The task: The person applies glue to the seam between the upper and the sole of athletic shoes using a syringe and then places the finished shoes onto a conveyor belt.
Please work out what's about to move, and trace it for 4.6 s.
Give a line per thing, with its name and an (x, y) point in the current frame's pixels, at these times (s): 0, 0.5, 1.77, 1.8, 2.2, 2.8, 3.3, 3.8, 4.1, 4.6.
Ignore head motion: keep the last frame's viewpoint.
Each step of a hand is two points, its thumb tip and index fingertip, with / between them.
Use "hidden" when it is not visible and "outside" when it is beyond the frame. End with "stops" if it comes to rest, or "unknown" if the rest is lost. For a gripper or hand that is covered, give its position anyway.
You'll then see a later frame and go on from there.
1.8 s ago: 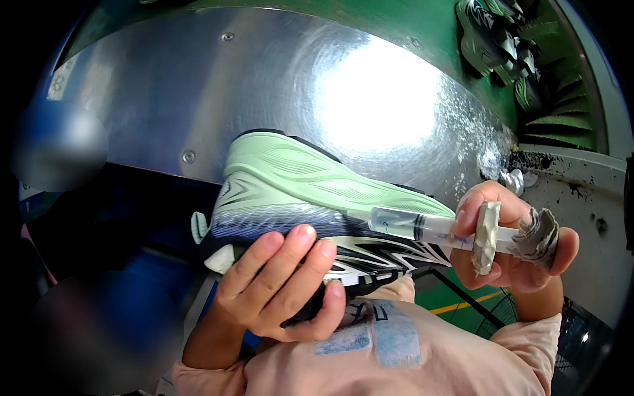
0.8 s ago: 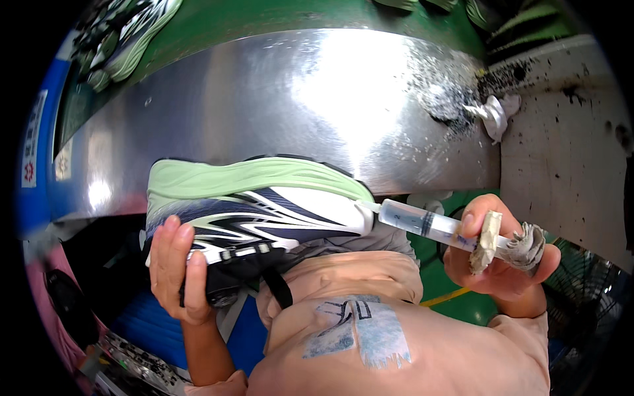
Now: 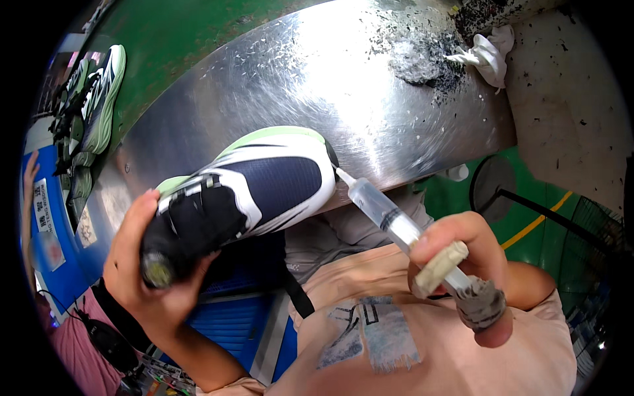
glue syringe with taped grip: (411, 236) (396, 227) (421, 146) (419, 145) (400, 113) (431, 136) (105, 217) (116, 213) (117, 225) (193, 240)
navy sneaker with green sole: (243, 196) (229, 162) outside stops
navy sneaker with green sole: (101, 101) (101, 101) (116, 85) (113, 87) (128, 138) (175, 196) (190, 248) (208, 230) (208, 230) (193, 237)
left hand: (198, 246)/(150, 195) (176, 190)/(161, 125) (126, 86)/(108, 96) (127, 79)/(108, 88) (124, 193)/(114, 166) (195, 209)/(173, 146) (268, 307)/(269, 295) (282, 319)/(274, 297) (281, 319)/(273, 297) (272, 314)/(271, 300)
right hand: (495, 373)/(413, 243) (419, 350)/(392, 234) (401, 190)/(413, 127) (400, 188)/(412, 126) (382, 179)/(385, 101) (419, 188)/(412, 116) unknown

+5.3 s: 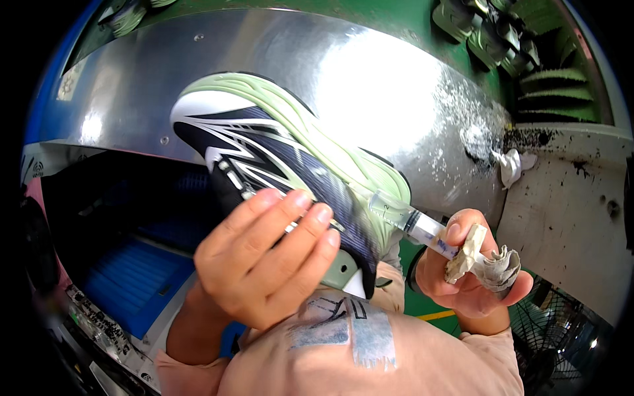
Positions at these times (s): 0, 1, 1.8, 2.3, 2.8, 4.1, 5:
glue syringe with taped grip: (436, 236) (482, 221) (481, 245) (428, 121) (362, 184) (475, 255) (464, 233)
navy sneaker with green sole: (292, 173) (393, 158) (401, 185) (358, 184) (277, 202) (311, 185) (332, 119)
left hand: (309, 246)/(323, 235) (376, 154)/(441, 109) (442, 129)/(434, 81) (350, 198)/(364, 173) (274, 267)/(277, 261) (273, 224)/(268, 196) (316, 102)/(319, 32)
right hand: (548, 288)/(437, 230) (524, 263)/(449, 206) (518, 312)/(445, 223) (491, 113)/(442, 107) (544, 92)/(377, 179) (541, 298)/(477, 248) (461, 341)/(468, 237)

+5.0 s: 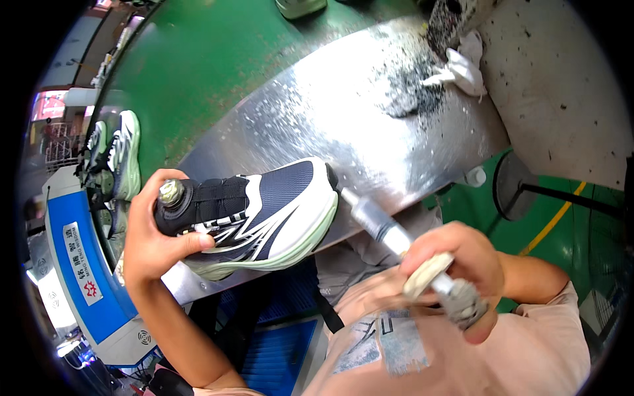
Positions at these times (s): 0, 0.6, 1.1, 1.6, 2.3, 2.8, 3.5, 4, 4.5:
glue syringe with taped grip: (404, 246) (422, 159) (416, 165) (397, 155) (403, 177) (150, 264) (161, 257) (161, 283) (230, 277)
navy sneaker with green sole: (253, 218) (235, 4) stops
navy sneaker with green sole: (123, 154) (123, 154) (131, 149) (163, 186) (211, 248) (250, 262) (274, 239) (273, 247) (257, 256)
left hand: (215, 242)/(186, 186) outside (133, 154)/(128, 165) (162, 226)/(149, 209) (251, 277)/(225, 225) (290, 321)/(290, 311) (303, 331)/(298, 312) (301, 334)/(296, 317) (295, 326)/(296, 316)
right hand: (455, 364)/(403, 255) (406, 222)/(410, 160) (405, 226)/(401, 160) (385, 213)/(380, 152) (401, 222)/(393, 158) unknown

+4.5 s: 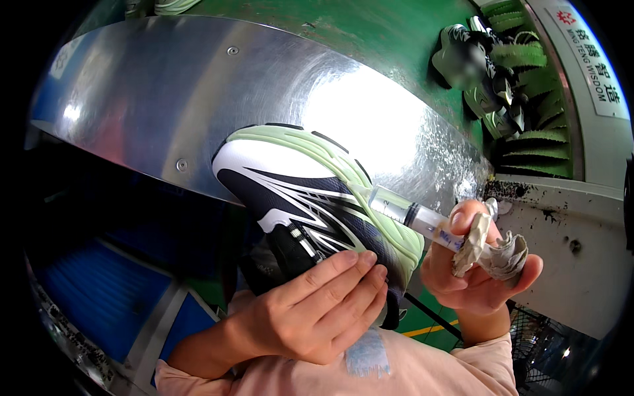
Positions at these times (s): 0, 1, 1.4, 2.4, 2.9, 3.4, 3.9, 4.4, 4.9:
glue syringe with taped grip: (443, 229) (448, 283) (454, 277) (474, 268) (455, 300) (434, 186) (412, 244) (458, 277) (463, 287)
navy sneaker with green sole: (319, 203) (340, 232) (387, 234) (459, 245) (471, 265) (358, 236) (294, 238) (295, 251) (304, 247)
left hand: (359, 300)/(372, 290) (350, 288)/(366, 280) (387, 280)/(391, 239) (448, 211)/(431, 208) (457, 195)/(420, 192) (360, 257)/(389, 259) (305, 308)/(325, 307) (288, 313)/(303, 309) (292, 298)/(281, 289)
right hand: (565, 265)/(440, 224) (517, 300)/(450, 279) (505, 294)/(437, 271) (495, 310)/(452, 259) (475, 347)/(435, 281) (487, 165)/(448, 175) (564, 215)/(415, 241) (567, 285)/(458, 270) (526, 298)/(462, 282)

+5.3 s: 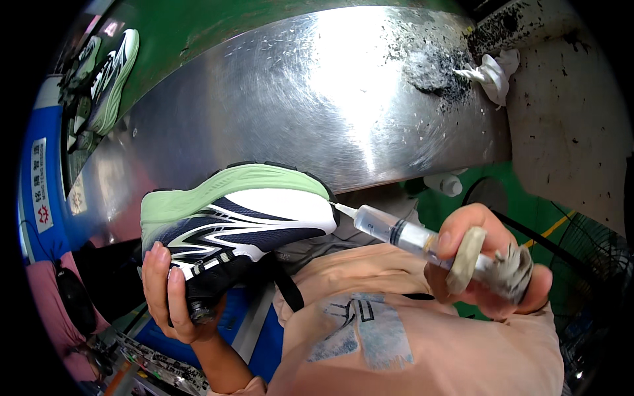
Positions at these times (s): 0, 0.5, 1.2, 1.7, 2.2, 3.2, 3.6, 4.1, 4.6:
glue syringe with taped grip: (431, 245) (393, 262) (365, 233) (478, 115) (486, 156) (509, 133) (493, 94) (333, 96) (116, 172)
navy sneaker with green sole: (230, 226) (245, 199) (222, 156) outside outside stops
navy sneaker with green sole: (112, 82) (112, 82) (112, 82) (112, 82) (104, 88) (157, 116) (207, 126) (221, 204) (223, 200)
left hand: (217, 268)/(173, 267) (197, 241)/(151, 203) (164, 173)/(163, 105) outside (103, 103)/(78, 109) (157, 162)/(119, 150) (195, 165)/(182, 73) (268, 276)/(271, 263) (281, 298)/(278, 271)
right hand: (564, 279)/(420, 238) (460, 380)/(399, 293) (407, 371)/(354, 268) (471, 149)/(474, 130) (478, 174)/(475, 132) (550, 175)/(483, 111) (531, 99)/(475, 80) unknown

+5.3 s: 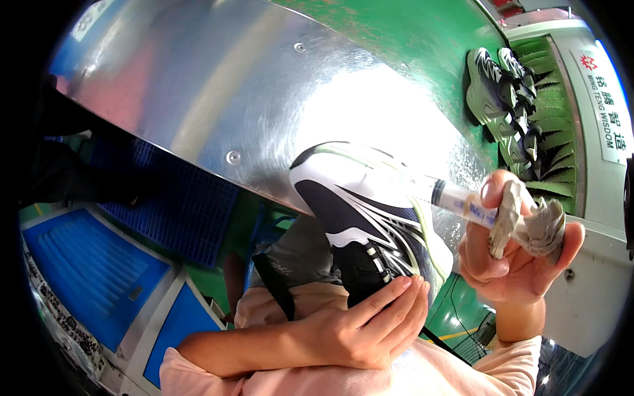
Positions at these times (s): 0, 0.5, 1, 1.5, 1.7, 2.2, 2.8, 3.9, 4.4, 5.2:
glue syringe with taped grip: (474, 207) (476, 256) (468, 292) (469, 297) (471, 290) (485, 279) (486, 290) (467, 222) (486, 273) (479, 293)
navy sneaker with green sole: (371, 220) (360, 213) (377, 234) (434, 256) (461, 253) (503, 262) (515, 284) (367, 233) (355, 243) (393, 245)
left hand: (406, 322)/(413, 301) (404, 310)/(411, 300) (395, 303)/(409, 292) (390, 290)/(432, 267) (410, 273)/(447, 245) (447, 240)/(477, 202) (482, 229)/(469, 222) (374, 288)/(386, 292) (348, 307)/(361, 306) (344, 283)/(369, 281)
right hand: (598, 225)/(476, 196) (553, 292)/(476, 249) (526, 317)/(474, 292) (508, 317)/(458, 291) (503, 312)/(452, 284) (507, 302)/(462, 270) (505, 327)/(462, 277) (550, 178)/(458, 214) (561, 286)/(465, 262) (521, 314)/(483, 291)

